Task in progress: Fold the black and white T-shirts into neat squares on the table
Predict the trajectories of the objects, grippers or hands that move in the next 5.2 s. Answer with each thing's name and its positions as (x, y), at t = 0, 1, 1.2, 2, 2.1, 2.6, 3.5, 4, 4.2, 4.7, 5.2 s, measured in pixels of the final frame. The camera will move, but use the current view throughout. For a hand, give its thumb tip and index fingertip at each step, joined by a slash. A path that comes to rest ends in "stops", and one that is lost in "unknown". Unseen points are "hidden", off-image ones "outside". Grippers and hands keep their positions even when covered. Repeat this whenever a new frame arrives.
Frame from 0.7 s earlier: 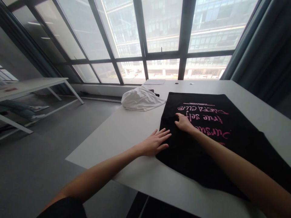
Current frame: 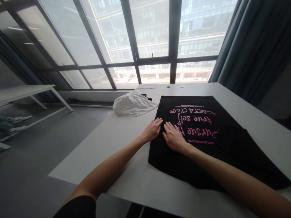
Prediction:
left hand: (161, 127)/(164, 121) (174, 129)/(171, 122) (165, 122)/(165, 118) (162, 120)/(161, 120) (166, 121)/(165, 118) (170, 126)/(166, 119) (170, 128)/(167, 120) (169, 128)/(167, 120) (169, 127)/(167, 119) (176, 134)/(175, 124) (177, 132)/(177, 122)
right hand: (163, 134)/(163, 125) (219, 128)/(220, 122) (223, 127)/(222, 122) (220, 130)/(220, 125) (221, 129)/(221, 124) (224, 129)/(225, 123) (222, 130)/(222, 124) (229, 127)/(234, 121) (231, 127)/(236, 121) (218, 131)/(219, 122) (215, 134)/(215, 122)

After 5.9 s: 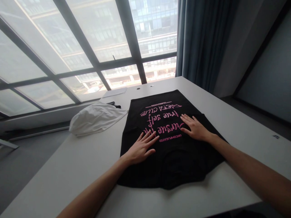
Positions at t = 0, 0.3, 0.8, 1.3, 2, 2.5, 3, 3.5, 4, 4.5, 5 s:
left hand: (156, 151)/(159, 137) (146, 135)/(144, 124) (144, 136)/(140, 127) (145, 136)/(140, 127) (144, 135)/(140, 126) (126, 115)/(126, 112) (118, 117)/(116, 118) (138, 123)/(138, 119) (145, 134)/(141, 126) (143, 141)/(140, 132) (140, 142)/(135, 133)
right hand: (181, 129)/(179, 118) (182, 126)/(182, 115) (187, 121)/(190, 113) (188, 121)/(191, 114) (188, 122)/(191, 115) (189, 122)/(191, 116) (188, 123)/(190, 118) (188, 122)/(189, 117) (187, 123)/(188, 117) (184, 125)/(185, 118) (184, 124)/(186, 117)

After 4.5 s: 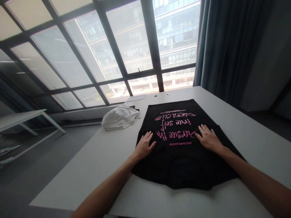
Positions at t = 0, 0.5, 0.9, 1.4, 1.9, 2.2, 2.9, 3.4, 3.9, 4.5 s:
left hand: (155, 141)/(153, 132) (152, 141)/(149, 133) (144, 134)/(142, 128) (148, 136)/(146, 129) (160, 148)/(161, 136) (171, 165)/(174, 146) (171, 182)/(167, 183) (170, 187)/(166, 181) (176, 174)/(179, 154) (148, 138)/(147, 131)
right hand: (196, 133)/(198, 126) (196, 132)/(199, 125) (202, 128)/(206, 123) (203, 128)/(207, 122) (193, 133)/(193, 126) (193, 132)/(193, 125) (193, 132)/(193, 125) (191, 156)/(185, 145) (190, 157)/(184, 146) (211, 126)/(212, 120)

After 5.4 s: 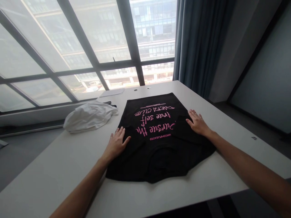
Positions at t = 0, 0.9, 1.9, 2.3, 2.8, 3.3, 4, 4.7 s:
black T-shirt with pink lettering: (156, 130) (156, 130) (157, 131) (157, 132) (158, 136) (158, 140) (155, 124) (155, 120)
left hand: (129, 137)/(125, 129) (125, 179)/(129, 171) (130, 178)/(133, 179) (132, 181)/(136, 179) (128, 195)/(134, 196) (125, 191)/(132, 190) (131, 128)/(131, 129) (136, 119)/(131, 122)
right hand: (187, 119)/(187, 112) (196, 145)/(188, 137) (196, 164)/(190, 164) (195, 165)/(194, 167) (207, 176)/(202, 178) (204, 161)/(199, 161) (181, 116)/(181, 119) (169, 111)/(172, 113)

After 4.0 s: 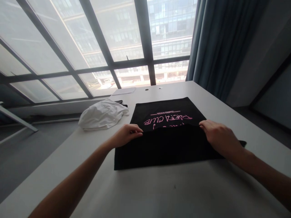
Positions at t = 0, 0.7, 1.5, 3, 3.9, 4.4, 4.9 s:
black T-shirt with pink lettering: (170, 133) (167, 125) (169, 125) (168, 121) stops
left hand: (143, 135)/(143, 135) (147, 122)/(142, 125) (137, 125)/(137, 125) (135, 122)/(136, 120) unknown
right hand: (203, 127)/(201, 129) (184, 116)/(187, 119) (194, 118)/(198, 120) (194, 113)/(193, 112) (192, 121)/(193, 116) (216, 115)/(215, 119) (206, 123)/(205, 118)

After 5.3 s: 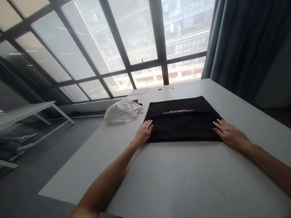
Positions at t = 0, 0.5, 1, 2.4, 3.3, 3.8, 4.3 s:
left hand: (153, 127)/(153, 121) (169, 126)/(170, 120) (183, 130)/(183, 122) (159, 119)/(157, 115) (158, 119)/(156, 115) (163, 119)/(162, 113) (167, 120)/(165, 115)
right hand: (215, 129)/(213, 122) (202, 123)/(199, 117) (185, 128)/(183, 121) (208, 115)/(210, 109) (192, 120)/(190, 114) (229, 107)/(217, 104) (211, 114)/(213, 108)

